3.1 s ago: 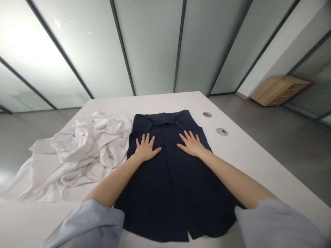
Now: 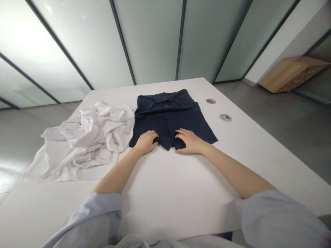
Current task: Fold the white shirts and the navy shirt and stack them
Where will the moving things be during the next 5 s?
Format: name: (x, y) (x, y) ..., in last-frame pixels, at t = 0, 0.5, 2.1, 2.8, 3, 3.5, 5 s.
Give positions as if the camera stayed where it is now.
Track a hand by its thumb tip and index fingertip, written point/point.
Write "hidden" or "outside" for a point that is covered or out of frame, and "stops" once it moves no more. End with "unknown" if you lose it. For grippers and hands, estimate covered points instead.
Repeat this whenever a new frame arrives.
navy shirt: (169, 118) (168, 117) (179, 124) (174, 126) (173, 125) (172, 125) (171, 120)
left hand: (156, 142)/(158, 139) (149, 140)/(153, 136) (124, 107)/(125, 108) (136, 113)/(140, 112) (139, 111)/(140, 110) (160, 127)/(156, 118) (164, 145)/(160, 127)
right hand: (177, 152)/(174, 139) (187, 139)/(179, 135) unknown

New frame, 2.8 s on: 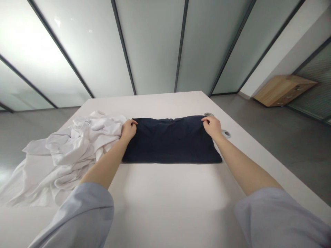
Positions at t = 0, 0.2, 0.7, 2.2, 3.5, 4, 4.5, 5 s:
navy shirt: (172, 140) (171, 139) (170, 139) (169, 133) (170, 133) (169, 134) (165, 137) (164, 141)
left hand: (134, 125)/(137, 124) (136, 122)/(138, 121) (157, 140)/(153, 130) (161, 161)/(157, 141) (146, 148)/(152, 148) (149, 149)/(149, 139) (148, 145)/(146, 149) (153, 151)/(152, 140)
right hand: (205, 122)/(200, 121) (201, 120)/(198, 118) (173, 150)/(174, 139) (169, 139)/(174, 129) (188, 139)/(188, 135) (184, 140)/(186, 134) (178, 146)/(180, 138) (175, 148)/(174, 138)

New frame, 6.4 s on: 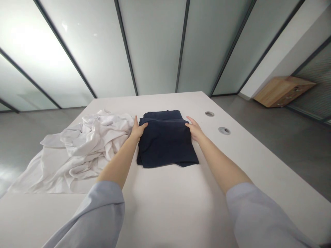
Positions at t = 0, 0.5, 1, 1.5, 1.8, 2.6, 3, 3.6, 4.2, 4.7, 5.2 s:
navy shirt: (165, 140) (165, 105) (166, 131) (165, 131) (166, 133) (165, 136) (165, 138) (165, 137) (164, 136) (165, 133) (216, 124)
right hand: (186, 124)/(184, 118) (192, 96)/(190, 88) (190, 142)/(187, 141) (189, 139)/(184, 137) (187, 141)/(184, 136) (188, 132)/(192, 139) (187, 133)/(191, 140) (178, 145)/(177, 136) (175, 142)/(177, 137) (168, 141)/(166, 131) (211, 128)/(215, 123)

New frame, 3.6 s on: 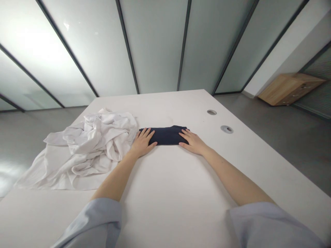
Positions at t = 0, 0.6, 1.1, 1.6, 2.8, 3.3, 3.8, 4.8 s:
navy shirt: (166, 136) (165, 134) (166, 132) (218, 122) (230, 125) stops
left hand: (156, 143)/(155, 132) (143, 136)/(141, 130) (145, 137)/(143, 134) (145, 137)/(144, 135) stops
right hand: (179, 143)/(178, 135) (176, 140)/(178, 136) (169, 139)/(167, 130) (213, 127)/(218, 121) (180, 136)/(178, 134) stops

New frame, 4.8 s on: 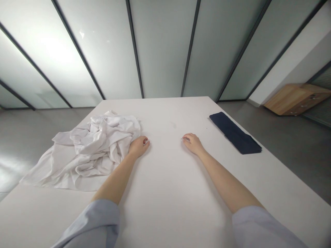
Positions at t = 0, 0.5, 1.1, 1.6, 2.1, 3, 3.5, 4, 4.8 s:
white button-up shirt: (100, 134) (100, 134) (100, 134) (100, 134) (100, 136) (101, 111) (169, 141) (179, 134) (180, 148)
left hand: (148, 142)/(148, 141) (149, 142)/(148, 141) (148, 142)/(148, 141) (149, 144)/(149, 142) (129, 133)/(126, 124) (106, 85)/(112, 88) (191, 179)/(192, 176) (170, 156)/(165, 157) (171, 153)/(166, 147)
right hand: (184, 140)/(182, 139) (184, 139)/(182, 139) (184, 139)/(182, 139) (184, 140)/(182, 140) (184, 141)/(181, 141) (184, 140)/(182, 140) (202, 130)/(200, 130) (186, 143)/(188, 142) (178, 154)/(179, 145)

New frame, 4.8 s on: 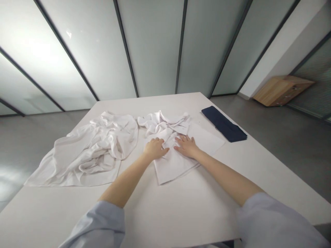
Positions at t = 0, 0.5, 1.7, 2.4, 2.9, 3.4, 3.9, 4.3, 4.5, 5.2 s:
white button-up shirt: (176, 141) (167, 138) (170, 153) (171, 153) (170, 152) (170, 152) (170, 151) (170, 154) stops
left hand: (168, 147)/(163, 142) (153, 138)/(150, 136) (153, 138)/(153, 133) (136, 117)/(134, 119) (126, 120)/(119, 113) (157, 137)/(156, 133) (155, 137)/(152, 131) (150, 126)/(150, 120) (151, 126)/(152, 119) (161, 127)/(157, 122)
right hand: (174, 148)/(175, 139) (180, 138)/(182, 132) (186, 134)/(185, 127) (182, 128)/(181, 122) (203, 112)/(203, 109) (173, 139)/(172, 138) (211, 122)/(211, 118) (173, 127)/(170, 119) (167, 125)/(165, 121) (171, 121)/(170, 115)

